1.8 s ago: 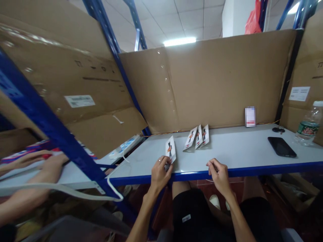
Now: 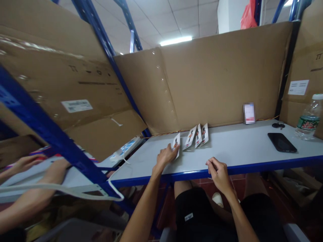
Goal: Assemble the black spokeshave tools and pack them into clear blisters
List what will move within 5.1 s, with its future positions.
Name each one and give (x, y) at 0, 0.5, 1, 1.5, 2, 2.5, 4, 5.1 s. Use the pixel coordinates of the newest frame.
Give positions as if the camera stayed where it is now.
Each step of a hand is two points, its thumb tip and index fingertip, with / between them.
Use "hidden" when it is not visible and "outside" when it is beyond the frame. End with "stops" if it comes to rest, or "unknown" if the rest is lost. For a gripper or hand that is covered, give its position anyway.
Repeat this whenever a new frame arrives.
right hand: (207, 161)/(207, 169) (208, 161)/(206, 169) (207, 161)/(206, 169) (207, 161)/(206, 168) (207, 161)/(206, 168) (207, 161)/(206, 168) (207, 161)/(206, 168) (183, 153)/(186, 154)

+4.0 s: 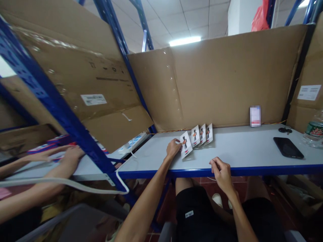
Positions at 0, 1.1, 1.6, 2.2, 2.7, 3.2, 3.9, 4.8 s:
white printed spokeshave backing card: (186, 145) (184, 146) (183, 145) (188, 152) (196, 163) (205, 182) (201, 176) (200, 177)
black spokeshave: hidden hidden hidden hidden (178, 142) (183, 148) (182, 145) (182, 144)
right hand: (211, 160)/(210, 168) (187, 151)/(190, 153) (189, 159)/(191, 162) (190, 157)/(193, 166) (200, 176)/(203, 185) (211, 194)/(218, 214) (204, 188)/(208, 199) (205, 191)/(208, 201)

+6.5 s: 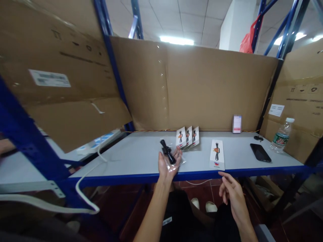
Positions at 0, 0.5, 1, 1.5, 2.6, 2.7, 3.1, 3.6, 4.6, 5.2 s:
white printed spokeshave backing card: (217, 155) (217, 155) (217, 155) (219, 153) (233, 148) stops
black spokeshave: (168, 152) (163, 153) (160, 153) (160, 154) (200, 144) (201, 144) (205, 146) (211, 148) stops
clear plastic blister: (172, 156) (168, 156) (165, 156) (164, 155) (201, 147) (203, 146) (200, 143) (187, 142) hidden hidden
packaged spokeshave: (181, 138) (181, 138) (167, 136) (161, 139) stops
packaged spokeshave: (189, 136) (189, 136) (173, 136) (170, 138) stops
packaged spokeshave: (196, 136) (195, 135) (180, 136) stops
left hand: (160, 151)/(172, 146) (156, 154)/(167, 147) (153, 156)/(166, 146) (151, 156)/(165, 146) unknown
right hand: (222, 176)/(217, 174) (193, 138)/(193, 136) (180, 138)/(179, 139) (210, 166)/(214, 160) (200, 144)/(194, 148) (203, 144)/(198, 147) (204, 147)/(203, 147) (211, 150)/(210, 150) stops

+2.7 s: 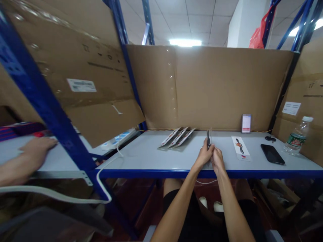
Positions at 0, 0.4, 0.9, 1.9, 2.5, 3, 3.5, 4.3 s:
black spokeshave: (208, 144) (213, 146) (219, 148) (218, 147) (218, 146) (214, 148) (215, 147) (212, 148)
clear plastic blister: (210, 146) (208, 142) (194, 141) hidden hidden (189, 138) stops
left hand: (214, 146)/(210, 137) (209, 146)/(207, 140) (195, 142)/(193, 137) (191, 136)/(191, 138) (203, 135)/(202, 129) (212, 145)/(215, 146) (214, 150)/(213, 145) (213, 149)/(211, 150)
right hand: (210, 143)/(205, 147) (212, 146)/(211, 147) (218, 149)/(217, 150) (218, 151)/(216, 150) (218, 152)/(216, 150) (214, 153)/(214, 148) (217, 152)/(213, 149) (214, 151)/(212, 149)

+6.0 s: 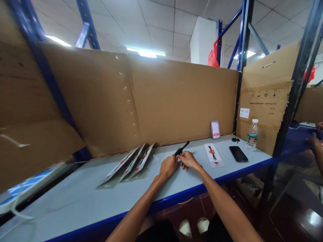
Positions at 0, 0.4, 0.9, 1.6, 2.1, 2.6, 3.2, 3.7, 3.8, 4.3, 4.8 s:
right hand: (177, 156)/(180, 158) (180, 155)/(181, 158) (182, 156)/(181, 152) (182, 154)/(181, 152) (184, 154)/(182, 154) (184, 154)/(181, 154) (185, 154)/(182, 154) (184, 155)/(182, 155) (185, 154)/(182, 153) (183, 155)/(180, 155) (184, 153)/(184, 155)

